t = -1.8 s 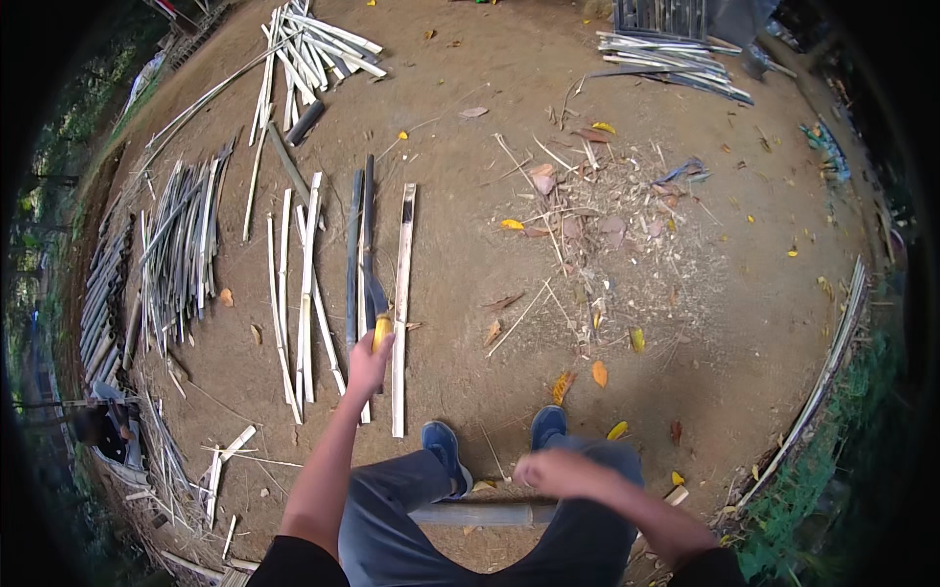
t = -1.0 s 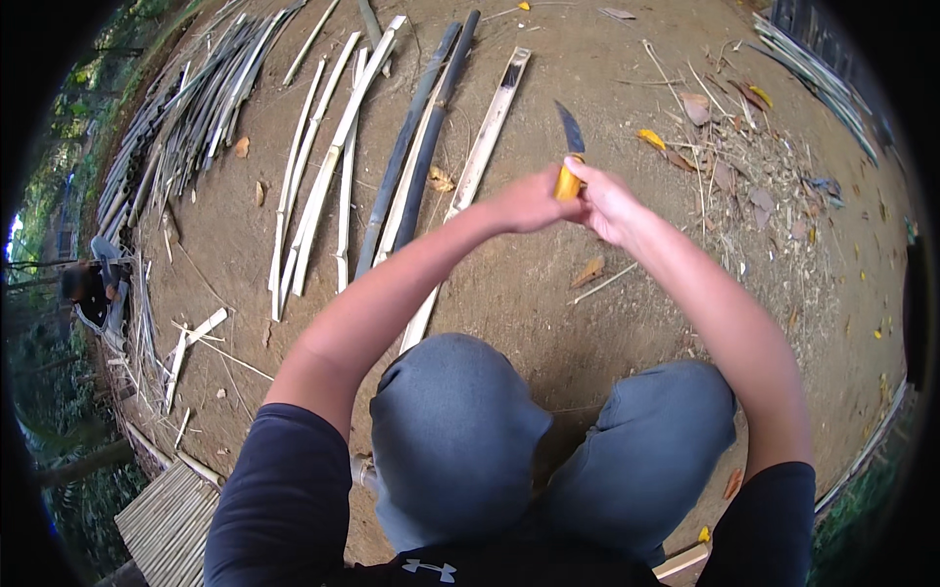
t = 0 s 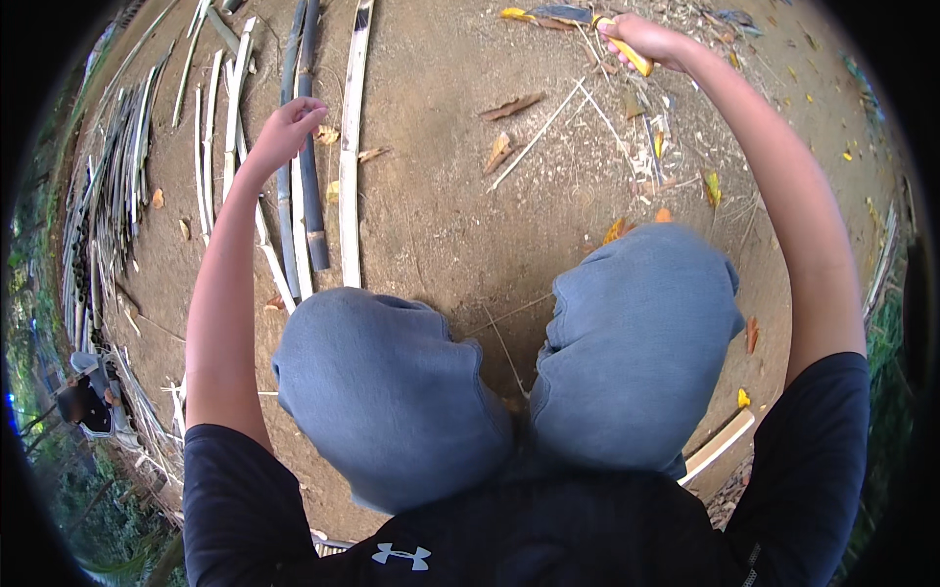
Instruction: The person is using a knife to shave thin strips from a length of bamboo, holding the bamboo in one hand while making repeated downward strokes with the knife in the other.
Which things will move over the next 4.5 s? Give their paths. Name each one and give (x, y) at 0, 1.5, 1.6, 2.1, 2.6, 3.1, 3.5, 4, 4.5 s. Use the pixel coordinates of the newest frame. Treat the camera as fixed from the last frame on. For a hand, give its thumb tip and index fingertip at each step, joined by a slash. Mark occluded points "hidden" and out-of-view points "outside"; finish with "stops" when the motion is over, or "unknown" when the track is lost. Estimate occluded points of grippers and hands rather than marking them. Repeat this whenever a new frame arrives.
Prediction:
yellow-handled knife: (593, 19) (633, 95) (613, 88) (614, 145) (589, 156) (603, 122) (583, 117) (560, 117) (509, 166)
wide split bamboo slat with dark tip: (350, 132) (350, 132) (350, 132) (353, 159) (355, 151) (329, 140) (360, 123) (434, 124) (464, 164)
left hand: (324, 112)/(326, 111) (399, 108)/(398, 101) (379, 124)/(375, 117) (363, 298)/(344, 284) (368, 302)/(346, 286) (333, 287)/(312, 266) (311, 304)/(297, 270) (350, 293)/(338, 262) (426, 292)/(422, 274)
right hand: (602, 27)/(609, 42) (600, 94)/(606, 110) (606, 99)/(611, 115) (616, 156)/(614, 162) (592, 170)/(591, 177) (603, 136)/(601, 142) (575, 150)/(578, 142) (563, 144)/(564, 138) (531, 179)/(542, 168)

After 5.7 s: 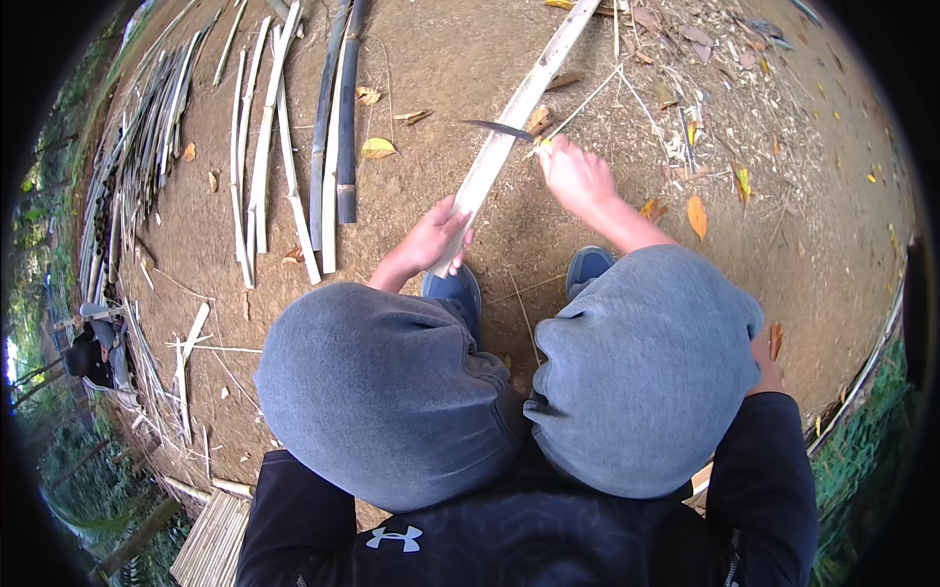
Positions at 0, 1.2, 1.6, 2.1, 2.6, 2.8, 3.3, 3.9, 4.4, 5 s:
yellow-handled knife: (532, 138) (518, 138) (520, 134) (512, 134) (539, 131) (548, 109) (553, 96) (533, 90) (544, 74) (560, 58)
wide split bamboo slat with dark tip: (508, 129) (512, 126) (509, 125) (507, 124) (511, 122) (509, 116) (513, 122) (494, 99) (494, 86) (504, 88)
left hand: (468, 211)/(472, 215) (466, 211)/(474, 206) (465, 208)/(471, 208) (463, 211)/(470, 207) (464, 217)/(471, 215) (459, 213)/(467, 211) (461, 217)/(469, 213) (439, 181)/(442, 183) (440, 157)/(444, 159) (455, 159)/(458, 164)
right hand: (537, 159)/(557, 160) (544, 150)/(555, 149) (553, 139)/(565, 138) (544, 135)/(561, 138) (567, 133)/(582, 137) (566, 124)/(582, 128) (557, 112)/(580, 116) (559, 96)/(574, 104) (562, 78)/(581, 86) (573, 63)/(590, 75)

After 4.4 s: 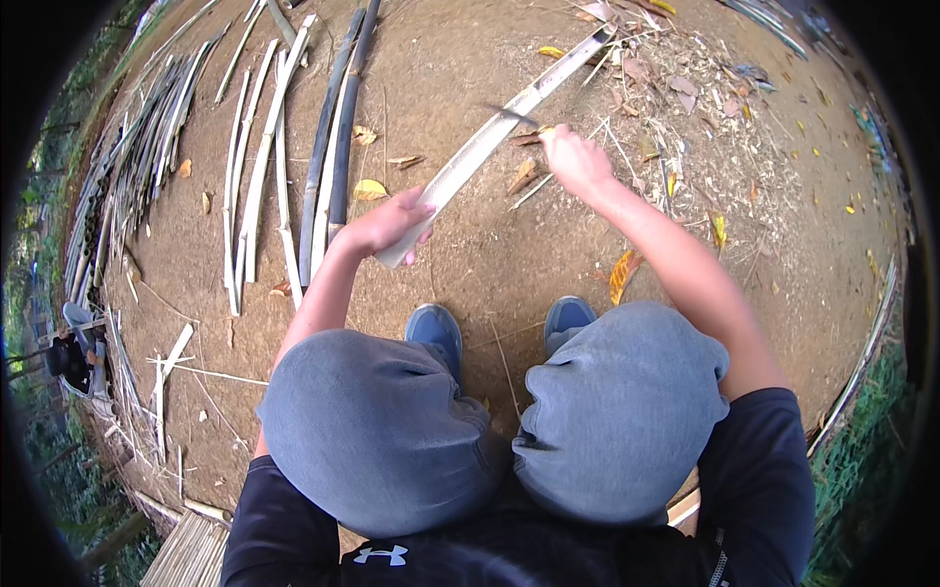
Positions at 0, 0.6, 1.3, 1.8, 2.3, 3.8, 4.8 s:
yellow-handled knife: (536, 126) (553, 110) (563, 107) (566, 112) (548, 121) (556, 117) (557, 70)
wide split bamboo slat with dark tip: (489, 138) (499, 140) (507, 136) (504, 138) (500, 137) (495, 136) (457, 74)
left hand: (434, 205)/(437, 207) (447, 208)/(449, 212) (445, 211)/(447, 212) (444, 211)/(447, 211) (440, 210)/(443, 213) (429, 210)/(434, 213) (414, 173)/(384, 117)
right hand: (553, 131)/(570, 139) (565, 116)/(580, 128) (560, 127)/(574, 134) (574, 126)/(587, 135) (562, 128)/(576, 135) (569, 125)/(584, 136) (511, 61)/(518, 62)

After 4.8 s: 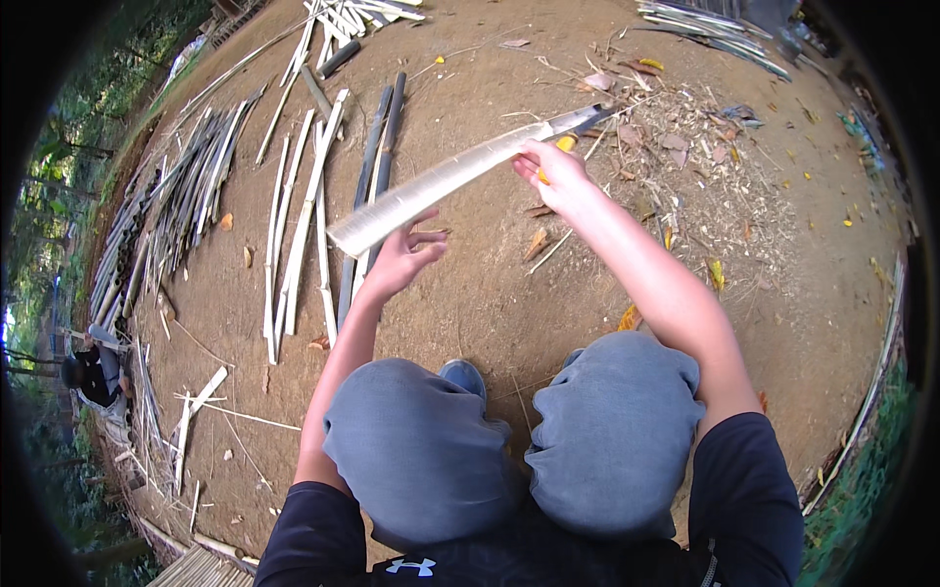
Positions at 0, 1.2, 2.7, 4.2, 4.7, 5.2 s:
wide split bamboo slat with dark tip: (477, 158) (461, 164) (451, 164) (445, 164) (448, 160) (459, 161)
left hand: (445, 243)/(419, 195) (462, 158)/(441, 156) (437, 167)/(422, 152) (427, 168)/(413, 157) (436, 165)/(422, 155) (447, 165)/(433, 155)
right hand: (520, 145)/(526, 144) (583, 184)/(593, 175) (571, 184)/(570, 166) (561, 181)/(563, 166) (563, 179)/(563, 162) (566, 181)/(571, 172)

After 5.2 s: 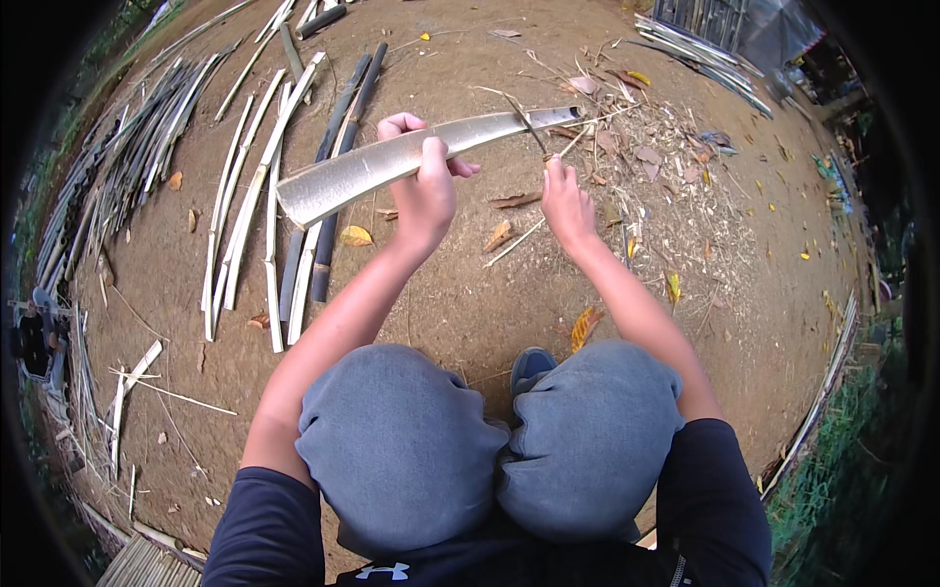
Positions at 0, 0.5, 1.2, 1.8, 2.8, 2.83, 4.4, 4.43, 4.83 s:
yellow-handled knife: (543, 151) (569, 148) (625, 146) (599, 96) (529, 121) (518, 139) (539, 93) (534, 83) (532, 138)
wide split bamboo slat with dark tip: (448, 139) (424, 94) outside outside outside outside (351, 10) (345, 9) outside
left hand: (434, 142)/(421, 128) (393, 82)/(400, 60) unknown
right hand: (542, 178)/(548, 169) (572, 172)/(579, 167) (614, 173)/(620, 165) (609, 152)/(619, 128) (546, 171)/(559, 136) (541, 180)/(551, 147) (556, 176)/(557, 139) (557, 178)/(554, 142) (563, 184)/(556, 152)

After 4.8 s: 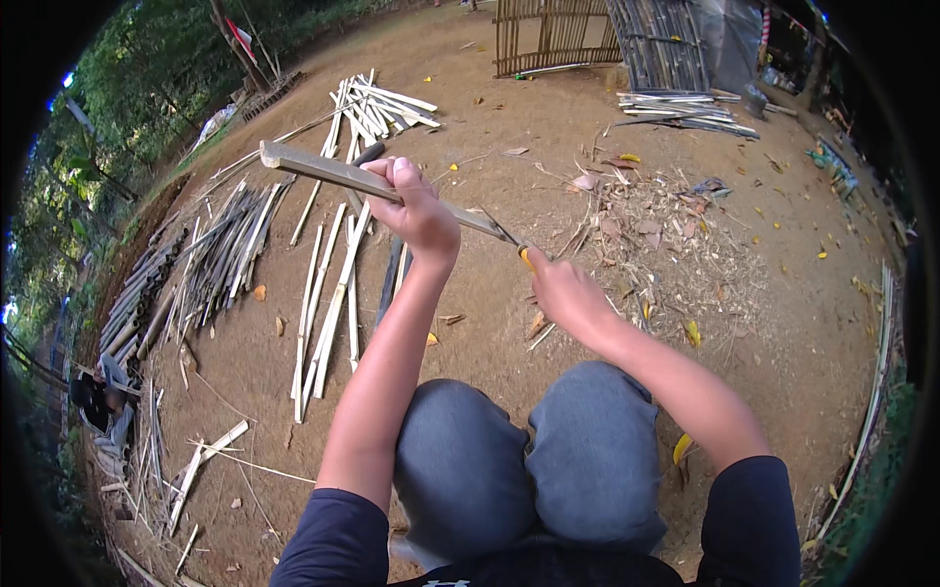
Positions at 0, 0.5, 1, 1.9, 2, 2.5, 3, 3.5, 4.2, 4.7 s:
yellow-handled knife: (517, 245) (517, 251) (527, 211) (520, 246) (517, 232) (515, 242) (518, 250) (517, 240) (519, 245) (522, 250)
left hand: (396, 159)/(400, 176) (398, 155)/(399, 174) (408, 152)/(410, 168) (411, 153)/(412, 168) (411, 154)/(413, 169) (413, 155)/(414, 172) (407, 154)/(411, 169) (408, 155)/(411, 170) (410, 153)/(415, 170) (412, 150)/(417, 166)

